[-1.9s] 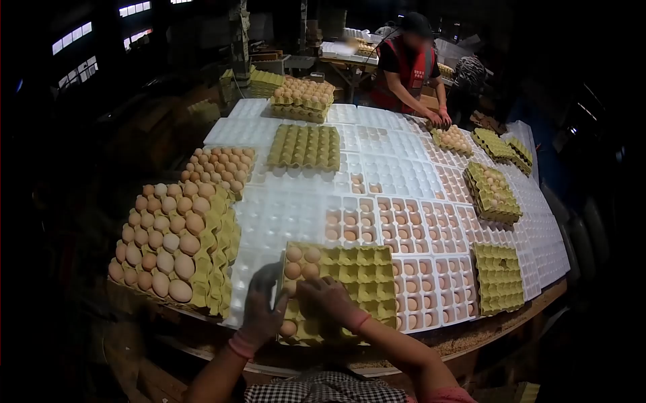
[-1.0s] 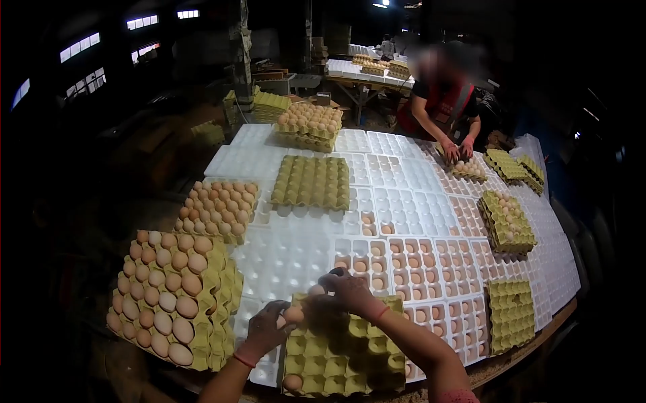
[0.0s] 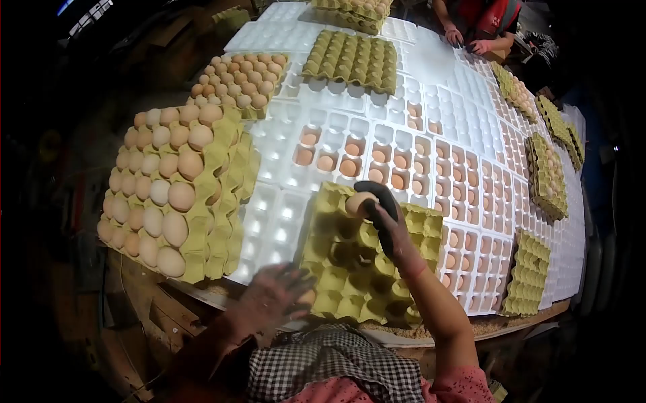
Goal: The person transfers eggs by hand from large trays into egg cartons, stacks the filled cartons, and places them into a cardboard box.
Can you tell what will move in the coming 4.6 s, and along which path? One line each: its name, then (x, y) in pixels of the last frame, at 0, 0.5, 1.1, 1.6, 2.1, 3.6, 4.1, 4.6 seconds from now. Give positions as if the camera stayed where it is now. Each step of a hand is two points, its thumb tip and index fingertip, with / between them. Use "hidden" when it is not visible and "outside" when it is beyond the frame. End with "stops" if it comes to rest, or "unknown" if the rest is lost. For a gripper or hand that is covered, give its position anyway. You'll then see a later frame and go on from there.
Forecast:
green pulp egg tray: (159, 187) (159, 187) (159, 182) (156, 172) (374, 255) (361, 255) stops
brown egg: (306, 296) (292, 276) (279, 255) stops
left hand: (304, 311)/(313, 283) (288, 279)/(283, 261) (120, 174)/(123, 161) (100, 145)/(115, 137) (405, 188)/(396, 182) (404, 144)/(397, 120) (388, 111)/(387, 99) (378, 124)/(373, 110)
right hand: (366, 207)/(360, 187) (283, 236)/(273, 225) (200, 203)/(199, 191) (209, 180)/(208, 163) (351, 350)/(360, 328) (427, 154)/(436, 135) (396, 103)/(399, 94) (442, 200)/(436, 184)

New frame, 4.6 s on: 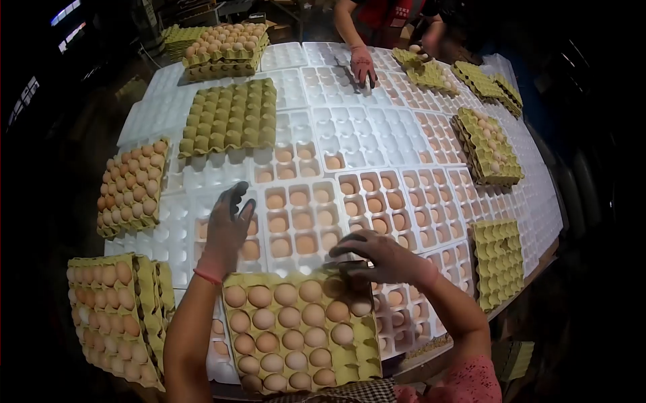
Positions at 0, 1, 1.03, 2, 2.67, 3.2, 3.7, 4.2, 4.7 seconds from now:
left hand: (252, 206)/(245, 188) (316, 306)/(320, 288) (317, 300)/(321, 281) (305, 150)/(301, 130) (235, 313)/(233, 286) (271, 337)/(266, 305) (200, 216)/(188, 200) (178, 223)/(168, 209) (279, 349)/(275, 328)
right hand: (346, 271)/(335, 254) (351, 302)/(347, 291) (354, 299)/(349, 283) (353, 169)/(349, 155) (287, 280)/(273, 263) (305, 314)/(290, 300) (220, 210)/(234, 198) (224, 239)/(218, 222) (327, 328)/(317, 312)

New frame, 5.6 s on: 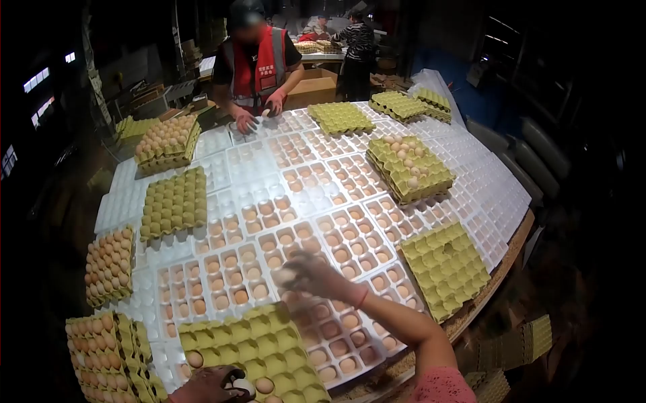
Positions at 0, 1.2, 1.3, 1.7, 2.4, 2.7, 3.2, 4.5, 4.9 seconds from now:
pale egg: hidden hidden hidden (218, 390) (205, 380) hidden hidden hidden hidden
left hand: (243, 389)/(240, 373) (313, 211)/(315, 195) (277, 236)/(279, 216) (173, 391)/(161, 373) outside outside/(206, 390) outside outside/(232, 402) outside
right hand: (289, 284)/(287, 263) (324, 185)/(327, 181) (323, 191)/(325, 182) (255, 318)/(237, 303) (211, 387)/(202, 370) (189, 360)/(188, 352) (158, 356)/(156, 349) (269, 389)/(260, 377) (273, 399)/(259, 373)

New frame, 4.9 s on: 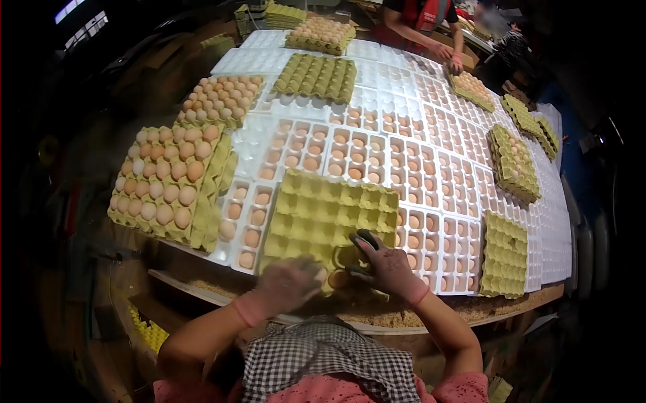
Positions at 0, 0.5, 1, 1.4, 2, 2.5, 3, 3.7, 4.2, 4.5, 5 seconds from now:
green pulp egg tray: (331, 232) (331, 232) (331, 232) (331, 232) (331, 232) (340, 239) (514, 260) (511, 254) stops
brown egg: (338, 279) (336, 279) (291, 213) hidden hidden hidden hidden hidden hidden hidden hidden
left hand: (317, 291)/(324, 264) (230, 262)/(229, 243) (234, 253)/(231, 239) (247, 235)/(238, 219) (278, 164)/(276, 146) (249, 152)/(252, 147) (251, 155)/(248, 143) (293, 251)/(277, 224) (294, 248)/(284, 223) (256, 278)/(260, 252) (118, 174)/(119, 169)
right hand: (358, 271)/(363, 238) (355, 279)/(344, 270) (300, 224)/(303, 205) (242, 156)/(239, 153) (305, 134)/(303, 123) (404, 261)/(414, 247) (553, 271)/(555, 265) (484, 221)/(494, 202) (364, 128)/(361, 117) (246, 158)/(244, 146) (188, 194)/(213, 177)

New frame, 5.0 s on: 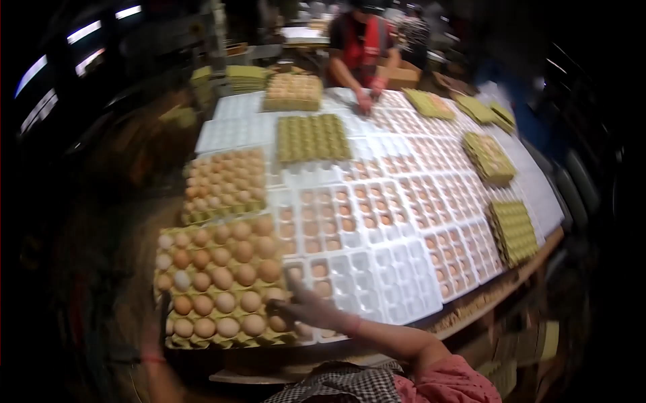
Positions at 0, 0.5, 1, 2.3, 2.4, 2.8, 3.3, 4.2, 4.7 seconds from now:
green pulp egg tray: (220, 282) (322, 259) (477, 250) (464, 252) stops
pale egg: hidden hidden hidden hidden hidden hidden hidden (423, 238) (349, 242)
left hand: (163, 295)/(155, 286) (243, 318)/(219, 292) (464, 277)/(451, 261) (451, 268)/(452, 254) (447, 265)/(446, 249) (398, 228)/(392, 217) (438, 234)/(441, 216) (427, 245)/(416, 229) (353, 248)/(347, 234)
right hand: (278, 295)/(284, 268) (403, 278)/(397, 244) (495, 246)/(494, 234) (464, 254)/(464, 246) (465, 254)/(465, 240) (408, 230)/(410, 221) (455, 245)/(448, 236) (459, 224)/(457, 216) (375, 248)/(369, 237)

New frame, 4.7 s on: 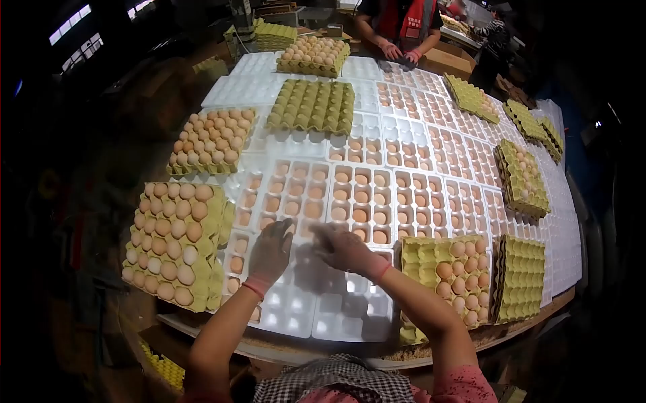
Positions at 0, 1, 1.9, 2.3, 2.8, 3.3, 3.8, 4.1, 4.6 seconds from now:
brown egg: hidden hidden (429, 268) (332, 300) stops
brown egg: hidden hidden hidden hidden hidden hidden hidden (366, 322) (337, 325)
left hand: (292, 239)/(290, 221) (444, 305)/(453, 290) (431, 281)/(430, 260) (343, 310)/(339, 292) (419, 328)/(432, 306) (463, 330)/(471, 314) (441, 335)/(447, 323) (376, 336)/(367, 316) (311, 336)/(310, 318)
right hand: (318, 247)/(317, 232) (475, 306)/(474, 293) (458, 287)/(465, 268) (368, 293)/(374, 284) (477, 321)/(477, 309) (476, 304)/(474, 291) (476, 290)/(473, 277) (427, 328)/(424, 320) (340, 330)/(338, 318)

